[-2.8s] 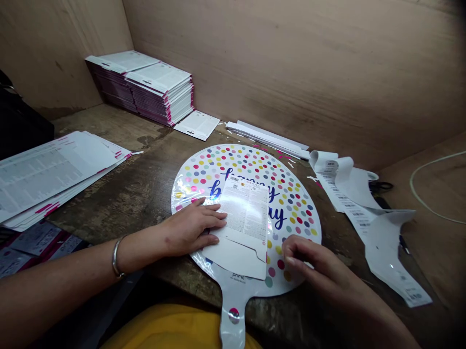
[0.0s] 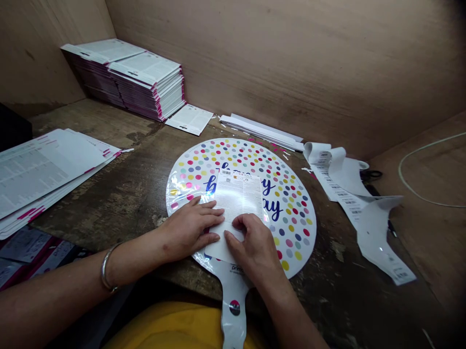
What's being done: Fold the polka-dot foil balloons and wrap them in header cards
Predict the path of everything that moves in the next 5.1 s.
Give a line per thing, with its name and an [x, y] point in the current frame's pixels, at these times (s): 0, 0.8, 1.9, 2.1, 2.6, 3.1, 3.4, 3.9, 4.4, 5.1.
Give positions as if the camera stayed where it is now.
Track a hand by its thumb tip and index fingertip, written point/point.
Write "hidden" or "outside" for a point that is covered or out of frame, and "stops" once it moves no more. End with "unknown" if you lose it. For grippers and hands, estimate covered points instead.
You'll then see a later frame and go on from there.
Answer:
white printed header card: [236, 212] [236, 212] [239, 216] [241, 217] [235, 210] [236, 205] [238, 207] [247, 199] [239, 197] [243, 201]
left hand: [216, 238]/[226, 221] [217, 237]/[226, 221] [219, 236]/[229, 224] [220, 247]/[232, 226] [221, 253]/[229, 241] [218, 225]/[218, 206] [222, 228]/[214, 184] [240, 230]/[238, 220] [247, 240]/[246, 234] unknown
right hand: [231, 231]/[234, 226] [235, 229]/[235, 230] [353, 280]/[340, 266] [266, 260]/[265, 226] [253, 251]/[243, 239] [247, 227]/[262, 212] [254, 218]/[253, 215] [263, 241]/[261, 220] [257, 242]/[257, 216] [299, 293]/[295, 306]

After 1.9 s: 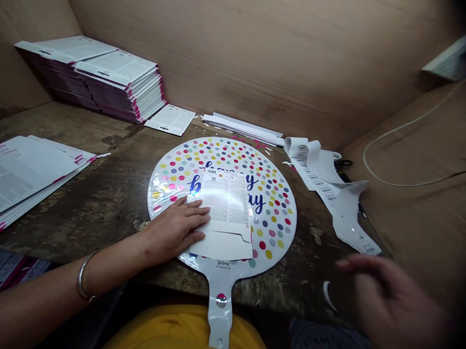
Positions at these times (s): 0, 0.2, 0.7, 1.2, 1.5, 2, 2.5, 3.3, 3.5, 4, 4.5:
white printed header card: [224, 213] [225, 214] [219, 207] [220, 203] [220, 204] [228, 196] [220, 194] [224, 198] [226, 199] [222, 195] [227, 191]
left hand: [204, 234]/[214, 221] [206, 245]/[217, 224] [207, 250]/[214, 238] [203, 224]/[203, 206] [206, 227]/[196, 184] [221, 226]/[221, 217] [227, 235]/[229, 229] unknown
right hand: [325, 261]/[315, 249] [249, 252]/[247, 220] [238, 245]/[227, 235] [231, 223]/[246, 207] [236, 214]/[236, 210] [243, 234]/[242, 215] [238, 236]/[239, 211] [275, 278]/[273, 291] [288, 253]/[283, 250] [250, 256]/[250, 264] [259, 239]/[254, 233]

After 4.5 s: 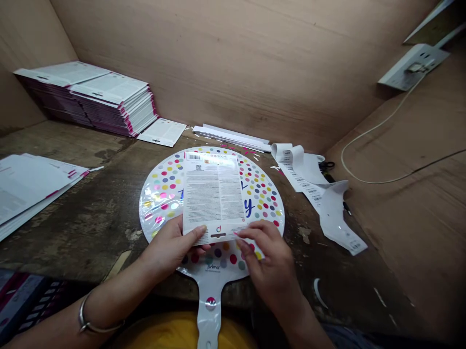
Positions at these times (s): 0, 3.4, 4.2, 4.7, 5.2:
white printed header card: [213, 196] [164, 129] stops
left hand: [213, 226]/[210, 223] [165, 145]/[168, 142] [161, 143]/[165, 142] [188, 267]/[207, 246] [191, 261]/[194, 263]

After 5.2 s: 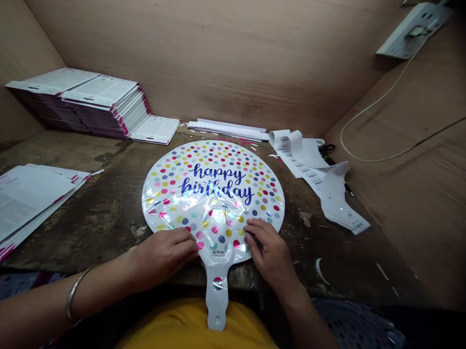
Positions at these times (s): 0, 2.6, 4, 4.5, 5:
polka-dot foil balloon: [214, 198] hidden [210, 194] [209, 178] [206, 181]
left hand: [195, 250]/[198, 252] [182, 170]/[177, 135] [154, 209]/[166, 207] [157, 172]/[153, 178] [152, 179]/[148, 185]

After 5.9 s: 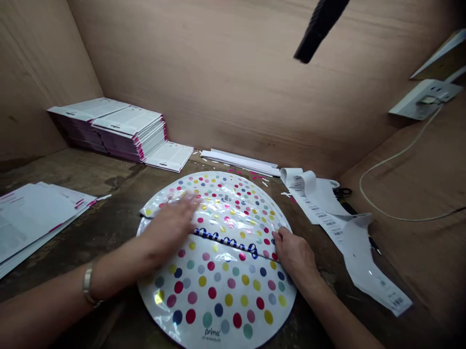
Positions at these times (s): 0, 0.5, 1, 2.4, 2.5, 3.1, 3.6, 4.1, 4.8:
polka-dot foil balloon: [215, 215] [212, 219] [218, 226] [212, 276] [209, 280] [211, 273] [225, 223] [217, 223] [219, 227]
left hand: [189, 226]/[195, 206] [223, 272]/[231, 243] [163, 251]/[166, 224] [185, 265]/[200, 253] [185, 269]/[202, 255] [179, 286]/[202, 270] [182, 230]/[182, 237] [180, 232]/[186, 230] [203, 232]/[207, 221]
right hand: [276, 233]/[278, 239] [266, 284]/[268, 254] [254, 272]/[246, 250] [275, 329]/[255, 278] [277, 319]/[257, 274] [262, 285]/[251, 254] [263, 242]/[256, 246] [256, 229]/[258, 236] [250, 231]/[255, 238]

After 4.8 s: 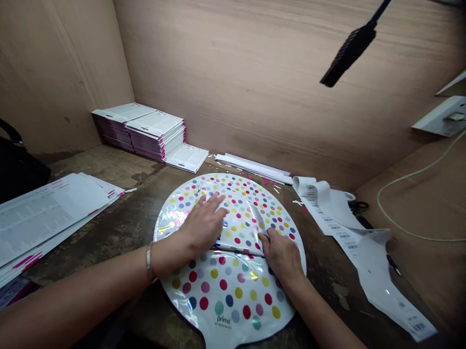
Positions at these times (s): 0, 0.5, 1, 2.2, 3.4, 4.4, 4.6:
polka-dot foil balloon: [232, 226] [222, 226] [222, 230] [238, 219] [230, 244] [224, 234] [231, 239]
left hand: [217, 229]/[221, 219] [234, 243]/[235, 219] [199, 209]/[197, 196] [216, 217]/[220, 214] [189, 248]/[197, 248] [203, 225]/[210, 218] [229, 241]/[236, 220]
right hand: [262, 234]/[265, 240] [245, 253]/[248, 231] [237, 240]/[235, 222] [278, 236]/[267, 230] [262, 293]/[252, 265] [253, 242]/[254, 247] [257, 242]/[256, 242]

